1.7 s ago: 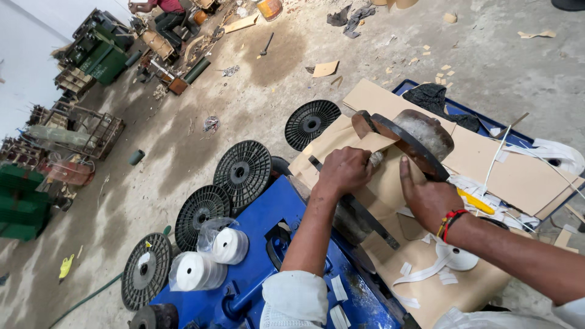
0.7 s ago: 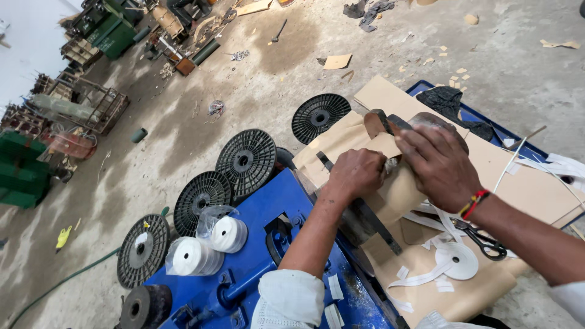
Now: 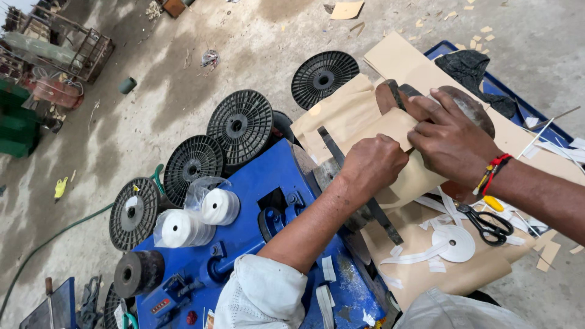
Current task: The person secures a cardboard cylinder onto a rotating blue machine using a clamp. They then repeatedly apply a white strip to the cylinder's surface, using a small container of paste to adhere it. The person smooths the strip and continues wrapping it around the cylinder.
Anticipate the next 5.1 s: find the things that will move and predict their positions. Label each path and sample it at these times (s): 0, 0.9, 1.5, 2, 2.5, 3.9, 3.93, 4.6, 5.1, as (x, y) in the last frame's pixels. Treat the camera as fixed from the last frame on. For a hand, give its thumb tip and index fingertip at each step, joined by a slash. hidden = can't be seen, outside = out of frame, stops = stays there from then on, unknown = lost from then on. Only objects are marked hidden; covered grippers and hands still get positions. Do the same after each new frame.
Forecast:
winding drum wrapped in brown cardboard: (409, 164) (394, 154) (393, 152) (393, 156) (399, 161) hidden hidden hidden hidden
left hand: (391, 161)/(386, 164) (394, 215)/(367, 187) (391, 216)/(369, 184) (389, 211)/(360, 183) (393, 209)/(361, 186) (388, 235)/(359, 215) (385, 234)/(357, 216) (376, 230)/(351, 216) (378, 224)/(358, 211)
right hand: (426, 152)/(413, 140) (428, 159)/(423, 138) (408, 196)/(391, 169) (414, 179)/(404, 153) (436, 170)/(439, 154) (323, 321)/(300, 291) (313, 328)/(289, 297) (289, 328)/(279, 306) (298, 316)/(286, 301)

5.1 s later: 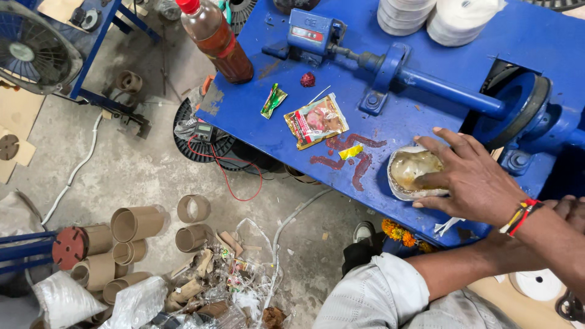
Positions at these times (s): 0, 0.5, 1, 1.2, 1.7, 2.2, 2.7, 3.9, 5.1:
small white paste container: (416, 173) (426, 169) (426, 167) (426, 169) (414, 184) stops
left hand: (570, 234)/(581, 206) (571, 235)/(579, 209) (584, 236)/outside outside (579, 240)/outside (543, 242)/(553, 209) (558, 249)/(568, 224) (539, 249)/(550, 222) (537, 240)/(547, 211)
right hand: (420, 207)/(420, 184) (433, 204)/(449, 171) (427, 204)/(441, 175) (428, 204)/(442, 180) (461, 212)/(459, 180) outside outside outside outside

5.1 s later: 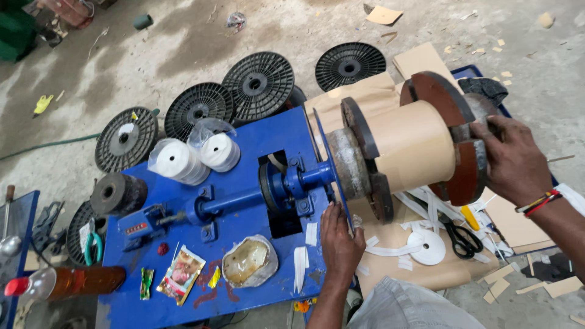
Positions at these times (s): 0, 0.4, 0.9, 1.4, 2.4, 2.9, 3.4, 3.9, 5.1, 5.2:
white cloth strip: hidden hidden hidden hidden (444, 232) (464, 273) (449, 242) (436, 151) (435, 142) (436, 141)
left hand: (356, 228)/(342, 209) (363, 228)/(345, 209) (358, 230)/(345, 209) (359, 228)/(347, 210) (398, 267)/(392, 244) (441, 270)/(446, 275) (402, 257)/(406, 253) (378, 186)/(379, 182) (370, 176)/(364, 161) (370, 177)/(365, 161)
right hand: (489, 152)/(483, 126) (386, 199)/(383, 176) (355, 201)/(358, 178) (381, 239)/(378, 227) (432, 231)/(436, 222) (477, 270)/(471, 248) (511, 221)/(507, 203) (497, 124)/(502, 110) (487, 115)/(518, 106) (486, 116)/(517, 106)

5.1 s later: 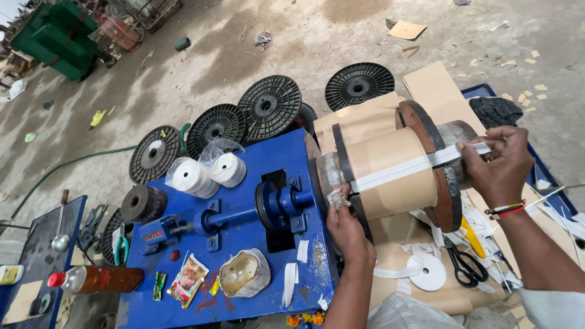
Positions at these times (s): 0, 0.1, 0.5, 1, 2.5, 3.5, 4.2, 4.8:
winding drum wrapped in brown cardboard: (391, 172) (391, 172) (391, 172) (390, 178) (406, 163) (404, 166) (409, 153) hidden
white cloth strip: hidden hidden hidden hidden hidden (470, 248) (445, 236) (323, 294)
left hand: (341, 198)/(340, 183) (341, 200)/(340, 184) (343, 208)/(331, 186) (374, 219)/(336, 192) (347, 251)/(332, 226) (348, 248)/(332, 227) (413, 276)/(429, 268) (317, 309)/(321, 290)
right hand: (462, 143)/(492, 136) (460, 144)/(490, 136) (460, 149)/(504, 128) (376, 218)/(373, 184) (478, 222)/(497, 212) (465, 246)/(474, 247) (459, 221)/(462, 192) (270, 275)/(260, 247)

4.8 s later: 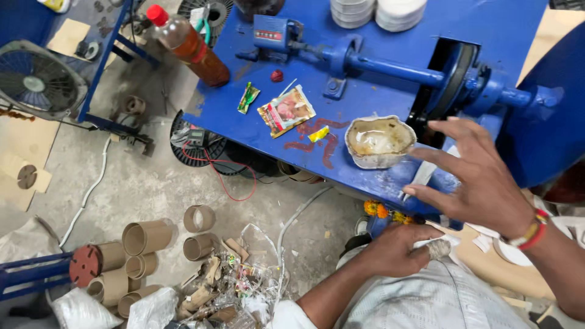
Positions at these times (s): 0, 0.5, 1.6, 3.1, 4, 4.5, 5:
small white paste container: (380, 142) (377, 140) (380, 141) (392, 161) stops
white cloth strip: (443, 243) (379, 203) (369, 196) (478, 243) (456, 247) (460, 238) (444, 245)
left hand: (427, 252)/(442, 238) (368, 181)/(338, 144) (378, 173)/(361, 123) (503, 247)/(509, 216) (482, 249)/(486, 231) (457, 245)/(457, 235) (466, 250)/(469, 238)
right hand: (417, 194)/(423, 156) (376, 171)/(397, 144) (383, 174)/(388, 130) outside outside outside outside

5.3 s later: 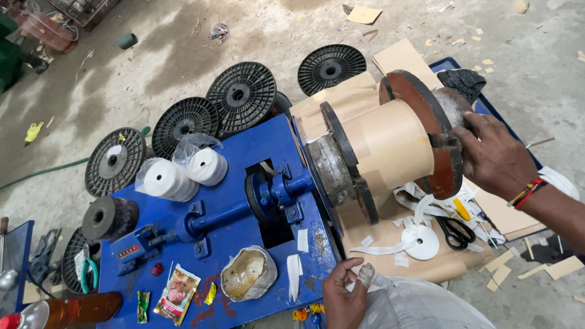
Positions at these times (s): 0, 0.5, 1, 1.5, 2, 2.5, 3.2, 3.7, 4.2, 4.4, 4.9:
winding drum wrapped in brown cardboard: (388, 146) (352, 185) (352, 185) (352, 185) (352, 185) (352, 185) (352, 185) (408, 135) (403, 136) stops
small white paste container: (249, 273) (249, 273) (252, 251) (251, 248) (255, 240) (255, 239) (257, 248) stops
white cloth strip: (353, 284) hidden hidden hidden hidden hidden hidden hidden (398, 246) (420, 230) (446, 174)
left hand: (368, 275)/(362, 262) (368, 235)/(347, 214) (365, 227)/(366, 233) (362, 227)/(359, 229) (365, 230)/(358, 228) (366, 228)/(360, 227) (360, 241)/(345, 221) (361, 239)/(347, 219) (378, 244)/(369, 230) (396, 246)/(388, 228) (390, 216)/(387, 212)
right hand: (463, 155)/(459, 128) (338, 216)/(326, 184) (267, 270)/(272, 243) (267, 264)/(277, 252) (279, 258)/(276, 244) (290, 262)/(272, 232) (368, 217)/(365, 187) (352, 194)/(352, 166) (411, 244)/(406, 217) (438, 223)/(440, 197) (492, 151)/(490, 151)

